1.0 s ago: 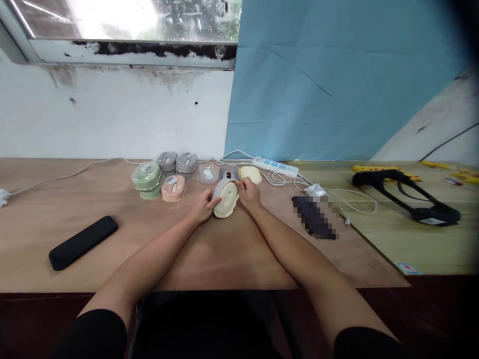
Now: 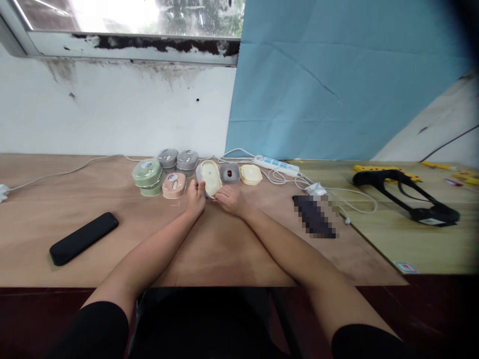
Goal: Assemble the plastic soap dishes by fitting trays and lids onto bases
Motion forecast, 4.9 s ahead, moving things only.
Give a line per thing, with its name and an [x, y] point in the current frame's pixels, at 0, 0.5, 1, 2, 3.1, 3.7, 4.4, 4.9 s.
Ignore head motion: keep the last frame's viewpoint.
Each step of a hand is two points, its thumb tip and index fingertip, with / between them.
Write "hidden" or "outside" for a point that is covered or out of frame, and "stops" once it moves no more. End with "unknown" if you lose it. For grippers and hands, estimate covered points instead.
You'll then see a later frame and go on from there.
cream soap dish tray: [212, 177] [220, 173] [232, 170] [228, 167] [228, 167] [228, 167] [228, 167] [231, 168]
translucent gray soap dish lid: [201, 177] [206, 180] [211, 181] [210, 183] [212, 173] [263, 154] [199, 169] [203, 171]
right hand: [214, 200]/[216, 200] [232, 188]/[231, 187] [230, 182]/[229, 183] [230, 182]/[226, 173] [223, 191]/[218, 190] [255, 175]/[252, 172] [237, 178]/[235, 170] [233, 177]/[233, 177]

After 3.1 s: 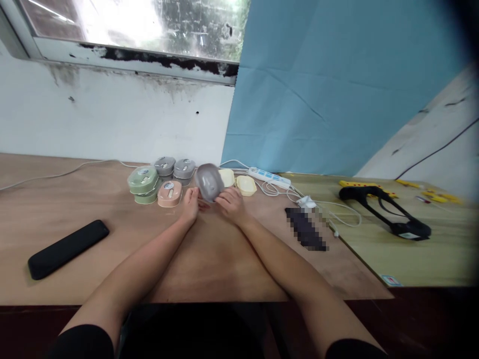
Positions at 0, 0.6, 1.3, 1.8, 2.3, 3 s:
translucent gray soap dish lid: [210, 182] [258, 167] [197, 179] [201, 181] stops
left hand: [198, 187]/[199, 194] [208, 191]/[207, 195] stops
right hand: [219, 201]/[215, 200] [250, 186]/[248, 183] [233, 189]/[231, 181] [230, 188]/[229, 188] stops

